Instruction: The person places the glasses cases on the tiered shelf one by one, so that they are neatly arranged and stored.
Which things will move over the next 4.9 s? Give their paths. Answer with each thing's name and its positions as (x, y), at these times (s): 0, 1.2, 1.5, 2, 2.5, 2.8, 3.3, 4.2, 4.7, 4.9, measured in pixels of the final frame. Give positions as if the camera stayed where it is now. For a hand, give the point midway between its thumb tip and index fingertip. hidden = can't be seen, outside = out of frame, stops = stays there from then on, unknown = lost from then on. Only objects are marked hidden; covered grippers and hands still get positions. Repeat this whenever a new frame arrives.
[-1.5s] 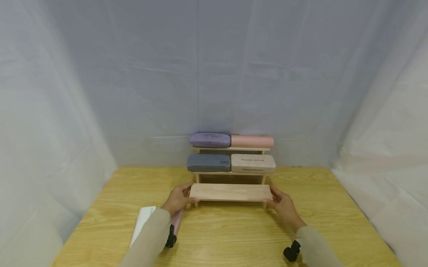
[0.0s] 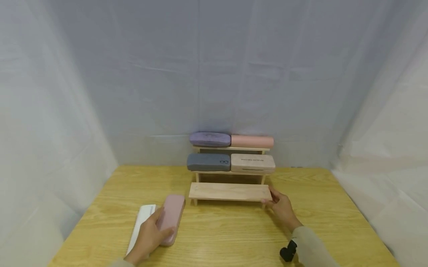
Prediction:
dusty pink glasses case: (171, 219) (174, 219) (174, 218) (166, 211) (183, 202) (205, 199) (229, 198) (231, 192) (237, 191) (241, 190)
left hand: (164, 214) (166, 226) (164, 226) (156, 219) (171, 210) (190, 205) (214, 199) (209, 191) (214, 187) (218, 185)

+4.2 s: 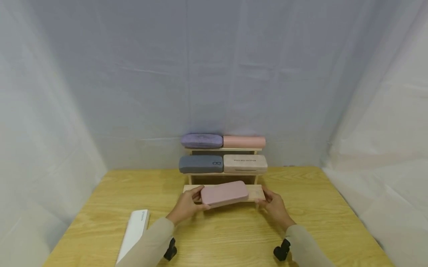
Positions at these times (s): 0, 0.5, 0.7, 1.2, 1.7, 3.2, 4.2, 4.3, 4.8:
dusty pink glasses case: (225, 194) (231, 192) (234, 191) (240, 190) stops
left hand: (203, 193) (208, 188) (211, 187) (217, 186) (219, 185) (191, 194) (134, 226) (134, 228) (139, 226)

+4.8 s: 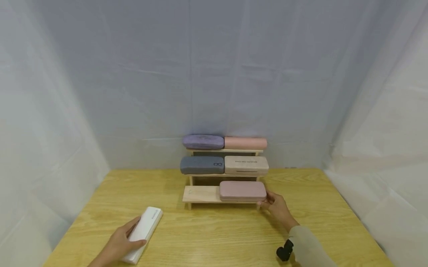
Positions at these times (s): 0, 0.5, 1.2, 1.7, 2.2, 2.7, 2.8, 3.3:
white glasses case: (142, 235) (142, 234) (150, 224) (172, 208) (186, 202) (195, 197) (195, 196) hidden
left hand: (140, 227) (135, 237) (142, 227) (162, 211) (176, 204) (183, 196) (182, 194) unknown

